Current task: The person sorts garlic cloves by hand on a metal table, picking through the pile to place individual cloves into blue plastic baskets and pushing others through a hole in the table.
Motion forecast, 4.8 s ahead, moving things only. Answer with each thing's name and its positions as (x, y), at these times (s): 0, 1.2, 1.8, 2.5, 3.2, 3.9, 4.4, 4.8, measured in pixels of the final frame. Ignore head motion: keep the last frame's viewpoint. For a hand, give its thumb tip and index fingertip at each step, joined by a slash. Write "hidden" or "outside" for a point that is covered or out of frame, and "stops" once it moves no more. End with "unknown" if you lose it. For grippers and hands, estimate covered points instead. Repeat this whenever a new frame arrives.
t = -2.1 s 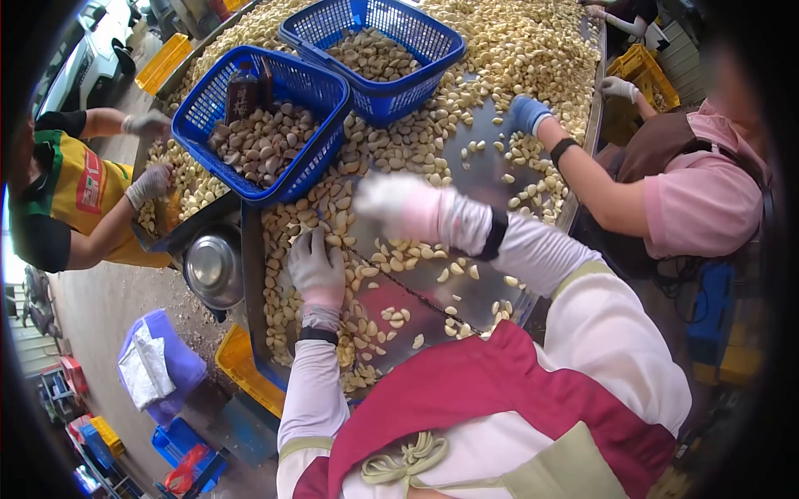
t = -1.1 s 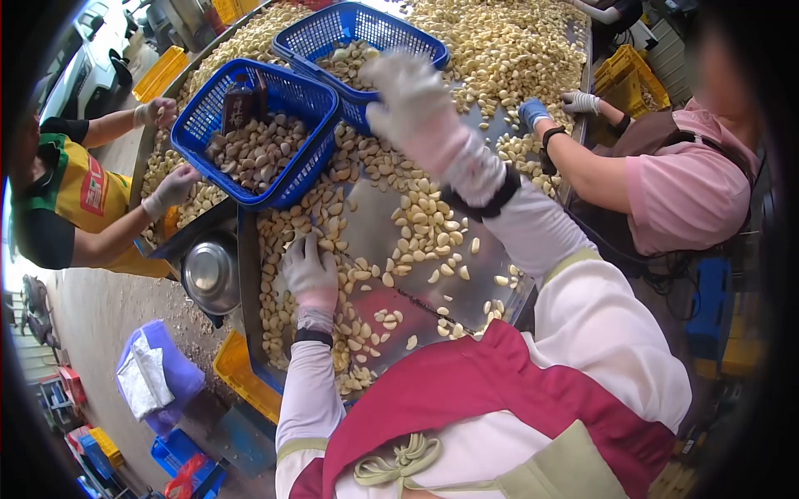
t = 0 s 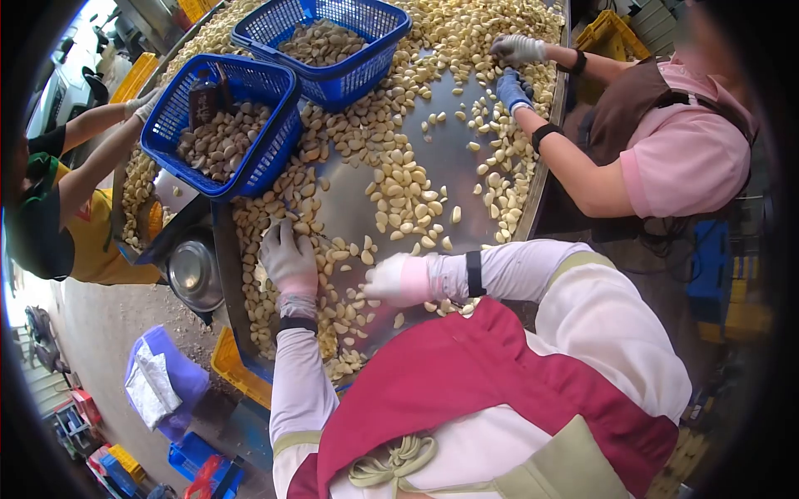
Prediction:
pile of peeled garlic cloves: (399, 187) (391, 166) (379, 231) (344, 272) (333, 336) hidden hidden hidden
left hand: (301, 237)/(287, 220) (300, 237)/(286, 219) (301, 237)/(278, 219) (278, 244)/(248, 228) (303, 314)/(308, 315) (392, 339)/(378, 338) (352, 281)/(357, 273) (369, 313)/(375, 301)
right hand: (387, 305)/(380, 292) (359, 120)/(365, 92) (416, 242)/(410, 222) (287, 181)/(300, 137) (347, 340)/(319, 305) (502, 250)/(480, 197) (488, 285)/(479, 267) (391, 336)/(374, 329)

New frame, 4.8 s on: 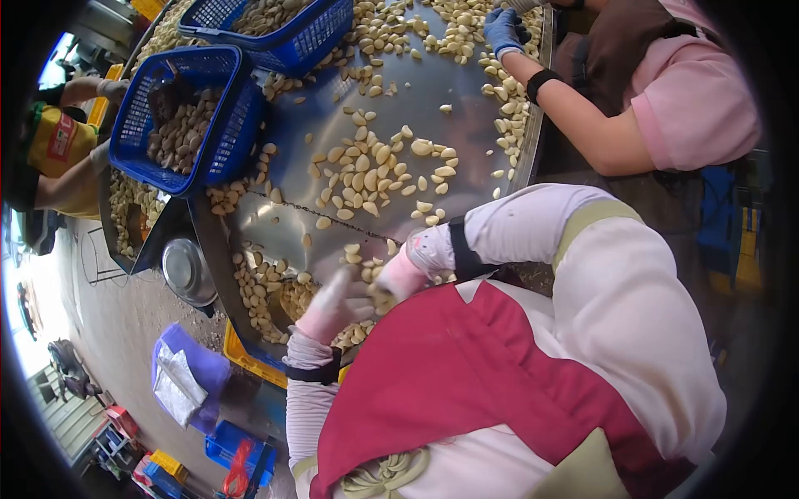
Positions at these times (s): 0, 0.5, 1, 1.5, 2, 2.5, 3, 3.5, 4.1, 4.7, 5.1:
garlic clove: hidden (366, 209) (345, 198) (322, 225) hidden hidden hidden hidden hidden hidden hidden
garlic clove: hidden hidden hidden hidden hidden (287, 140) (275, 137) (243, 15) hidden hidden hidden
handful of peeled garlic cloves: hidden hidden hidden hidden hidden hidden hidden outside (362, 12) (284, 174) (278, 208)
left hand: (358, 286)/(366, 271) (358, 220)/(361, 208) (351, 209)/(345, 202) (322, 230)/(324, 220) (272, 224)/(250, 218) (281, 218)/(252, 210) (277, 218)/(252, 210) stops
right hand: (391, 304)/(373, 298) (424, 243)/(414, 240) (337, 190)/(352, 178) (313, 215)/(325, 227) (367, 164)/(347, 153) (370, 150)/(362, 139) (289, 142)/(279, 141) (239, 32)/(245, 9) (354, 14)/outside (308, 176)/(292, 154) (264, 179)/(256, 172)

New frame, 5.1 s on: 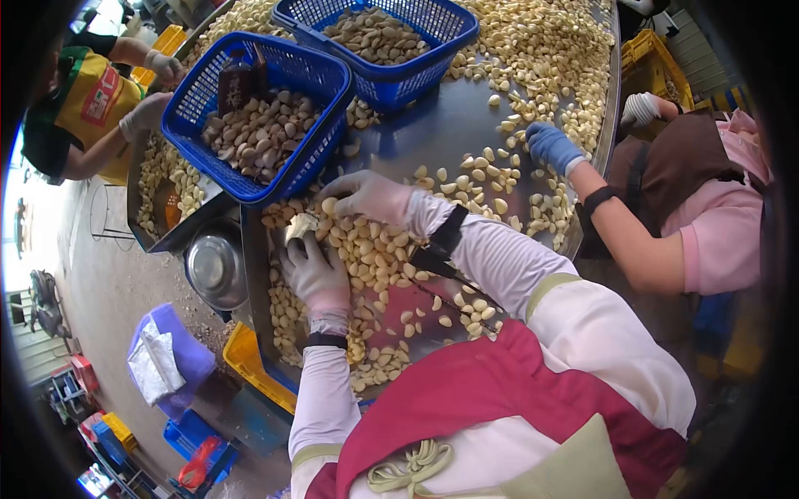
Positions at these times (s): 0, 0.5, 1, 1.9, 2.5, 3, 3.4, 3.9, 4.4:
garlic clove: (330, 206) (322, 210) (308, 173) hidden hidden hidden hidden hidden hidden
garlic clove: hidden hidden hidden hidden (400, 220) (398, 226) (399, 254) (409, 275) hidden
left hand: (330, 249)/(307, 233) (329, 250)/(306, 233) (326, 251)/(310, 234) (351, 246)/(339, 237) (401, 237)/(401, 220) (397, 236)/(396, 222) (392, 253)/(398, 241) (409, 272)/(407, 270) (378, 303)/(375, 283)
right hand: (337, 210)/(325, 199) (335, 220)/(330, 212) (339, 177)/(329, 171) (434, 207)/(427, 198) (463, 168)/(465, 157) (415, 232)/(413, 219) (402, 266)/(401, 263) (409, 290)/(415, 290) (543, 307)/(539, 301)

